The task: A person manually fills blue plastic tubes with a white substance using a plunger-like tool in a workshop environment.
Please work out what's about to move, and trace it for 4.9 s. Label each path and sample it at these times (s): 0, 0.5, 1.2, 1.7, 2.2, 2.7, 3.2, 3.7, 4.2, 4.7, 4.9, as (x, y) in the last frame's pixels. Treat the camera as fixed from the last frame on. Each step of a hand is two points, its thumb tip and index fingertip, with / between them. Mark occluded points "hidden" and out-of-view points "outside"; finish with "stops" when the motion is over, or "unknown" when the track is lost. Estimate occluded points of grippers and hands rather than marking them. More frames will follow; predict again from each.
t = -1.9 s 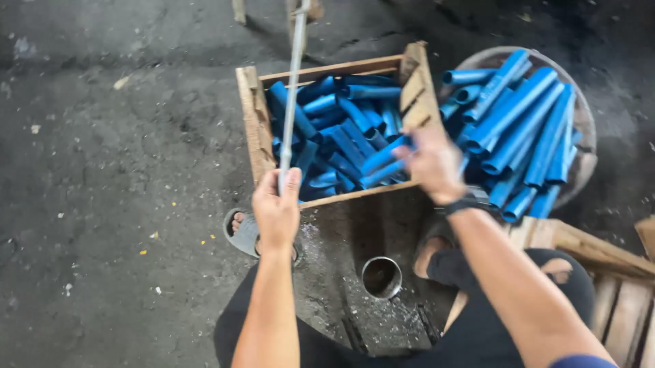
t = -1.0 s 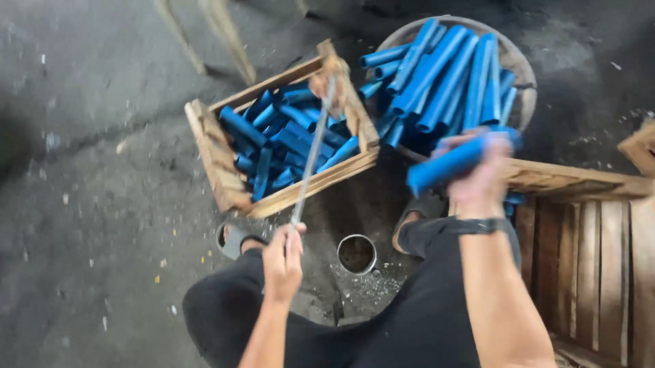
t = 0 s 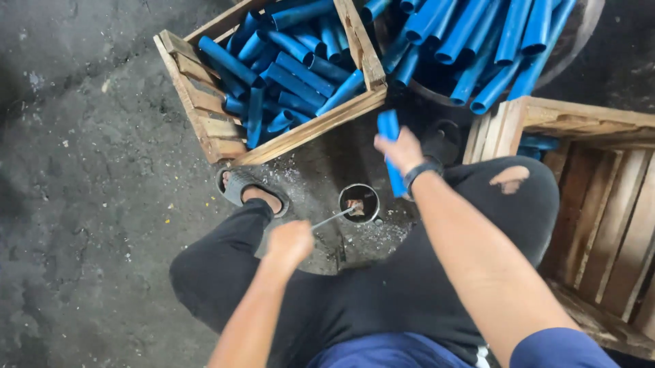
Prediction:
metal rod with cloth swab: (330, 219) (315, 173) (316, 168) (318, 177) (291, 208) (289, 216) (277, 207) (304, 177) (306, 185) (283, 211) (302, 200)
small metal cup: (359, 202) (345, 162) (339, 140) stops
blue plastic tube: (392, 153) (379, 196) (418, 156) (393, 156) (389, 146) (378, 139) (363, 142) (338, 150) (336, 150) (344, 150) (340, 156)
left hand: (305, 231)/(303, 236) (297, 199)/(297, 199) (302, 192)/(306, 187) (294, 208)/(299, 203) (264, 257)/(266, 244) (251, 268)/(255, 251) (242, 244)/(235, 238) (294, 194)/(286, 191) (293, 203)/(289, 204) (241, 267)/(241, 255) (284, 230)/(279, 230)
right hand: (376, 138)/(390, 141) (361, 191)/(378, 183) (431, 129)/(411, 133) (408, 144)/(402, 157) (404, 141)/(394, 146) (393, 133)/(386, 138) (369, 135)/(374, 144) (345, 139)/(348, 151) (344, 139)/(349, 150) (352, 137)/(348, 150) (345, 142)/(349, 153)

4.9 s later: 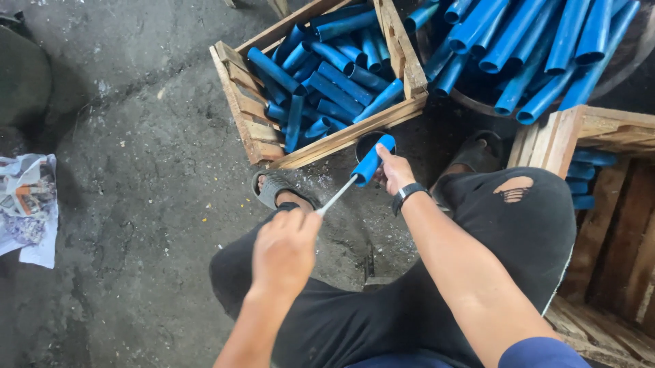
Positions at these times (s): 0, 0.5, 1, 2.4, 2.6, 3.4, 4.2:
metal rod with cloth swab: (337, 196) (350, 188) (300, 218) (308, 152) (305, 154) (313, 165) (301, 174)
small metal cup: (370, 146) (370, 146) (370, 146) (370, 146) (376, 149) (378, 180) (378, 180)
blue plastic tube: (372, 160) (371, 163) (400, 145) hidden hidden hidden hidden
left hand: (317, 225)/(313, 225) (339, 204)/(340, 201) (249, 271)/(253, 256) (276, 191)/(276, 185) (277, 186)/(279, 181) (290, 193)/(290, 187) (287, 200)/(283, 195)
right hand: (378, 146)/(381, 158) (372, 149)/(378, 159) (413, 131)/(403, 144) (400, 141)/(409, 143) (382, 171)/(396, 167) (414, 130)/(413, 135) (317, 78)/(319, 59)

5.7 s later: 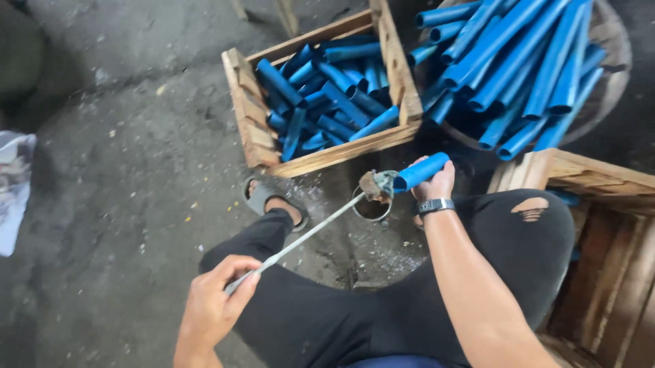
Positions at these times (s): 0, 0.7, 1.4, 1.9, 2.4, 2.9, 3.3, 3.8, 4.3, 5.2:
metal rod with cloth swab: (305, 236) (330, 247) (342, 254) (352, 243) (349, 248) (340, 257) (359, 242) (315, 270) (283, 223) (322, 214)
blue plastic tube: (421, 172) (377, 203) (377, 216) (370, 216) (372, 219) (372, 214) (370, 216) (377, 205) outside hidden
left hand: (255, 278)/(258, 271) (304, 274)/(303, 269) (320, 281)/(317, 277) (338, 283)/(340, 267) (330, 283)/(333, 274) (317, 296)/(318, 286) (353, 266)/(347, 261) (274, 317)/(277, 302) (244, 260)/(245, 249) (286, 234)/(292, 230)
right hand: (450, 159)/(433, 161) (399, 182)/(382, 186) (388, 204)/(381, 211) (379, 202)/(375, 214) (382, 201)/(377, 214) (381, 197)/(370, 207) (383, 202)/(374, 212) (390, 194)/(379, 205) outside (549, 105)/(563, 74)

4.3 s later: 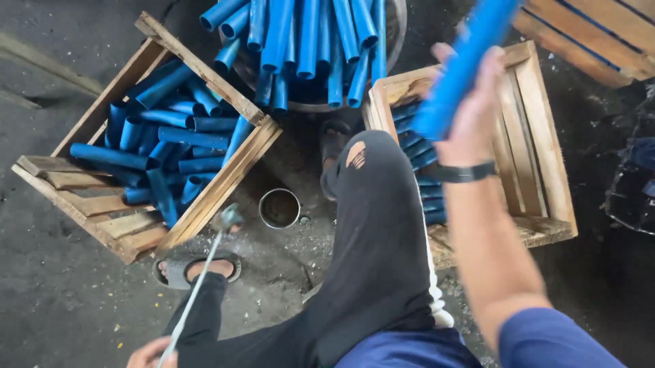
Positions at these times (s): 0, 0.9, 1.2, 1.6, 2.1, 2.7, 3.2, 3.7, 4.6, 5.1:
metal rod with cloth swab: (196, 288) (220, 260) (210, 262) (221, 263) (205, 262) (220, 266) (206, 250) (208, 292) (246, 273) (224, 322)
blue plastic tube: (237, 139) (237, 139) (234, 148) (255, 146) (237, 139) (251, 84) (317, 113) (299, 149) (273, 218) (282, 205)
left hand: (176, 354)/(173, 341) (194, 305)/(199, 296) (193, 304)/(194, 294) (210, 310)/(211, 297) (195, 302)/(194, 295) (202, 304)/(203, 294) (181, 323)/(184, 312) outside/(174, 367) (249, 285)/(244, 278) outside
right hand: (497, 57)/(466, 30) (321, 55)/(312, 22) (220, 138)/(217, 134) (227, 126)/(228, 125) (213, 143)/(210, 126) (243, 113)/(242, 84) (330, 88)/(316, 93) (311, 129)/(292, 138) (254, 199)/(267, 207) (277, 185)/(281, 200)

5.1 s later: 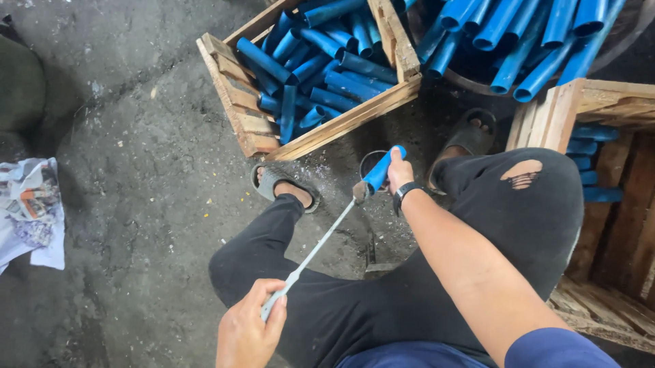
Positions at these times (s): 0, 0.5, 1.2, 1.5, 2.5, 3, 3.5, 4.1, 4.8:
metal rod with cloth swab: (317, 246) (348, 218) (324, 251) (353, 222) (340, 238) (354, 225) (297, 211) (323, 202) (328, 189)
blue plastic tube: (383, 170) (377, 175) (379, 171) (378, 175) (379, 171) (384, 166) (584, 68) hidden hidden
left hand: (280, 302)/(282, 289) (340, 244)/(340, 230) (286, 306)/(290, 290) (342, 253)/(342, 240) (322, 274)/(325, 265) (341, 254)/(341, 248) (261, 271)/(262, 255) (290, 244)/(290, 234) (307, 217)/(306, 208)
right hand: (397, 148)/(390, 165) (380, 153)/(381, 165) (383, 152)/(385, 166) (380, 155)/(384, 168) (381, 149)/(385, 163) (389, 145)/(391, 157) outside (563, 232)/(559, 249) (353, 77)/(350, 66)

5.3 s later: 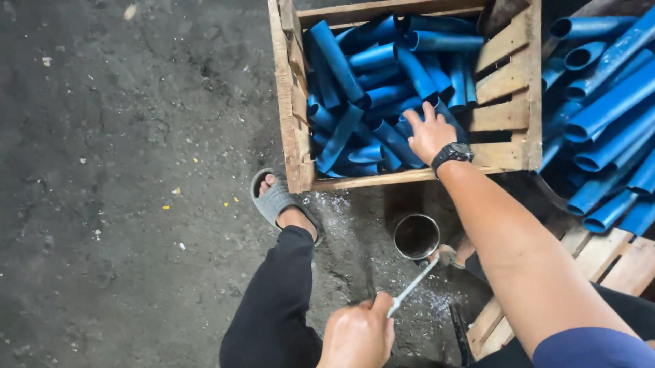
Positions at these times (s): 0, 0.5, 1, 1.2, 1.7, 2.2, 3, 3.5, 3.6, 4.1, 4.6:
metal rod with cloth swab: (412, 285) (425, 282) (440, 294) (455, 313) (420, 367) outside outside outside (452, 365) outside (464, 352)
blue plastic tube: (420, 133) (595, 132) (600, 167) (602, 189) (571, 207) (525, 233) (533, 236) (457, 249) (446, 256) (459, 232) (455, 250)
left hand: (388, 323)/(387, 310) (394, 316)/(391, 303) (405, 323)/(403, 308) (412, 355)/(412, 339) outside outside outside outside outside outside outside/(453, 357)
right hand: (412, 138)/(406, 114) (630, 156)/outside (622, 205)/outside outside (640, 250)/(584, 229) (571, 231)/(539, 225) (563, 232)/(539, 235) (476, 245)/(451, 251) (462, 253)/(441, 252) (479, 233)/(461, 237) (476, 249)/(452, 248)

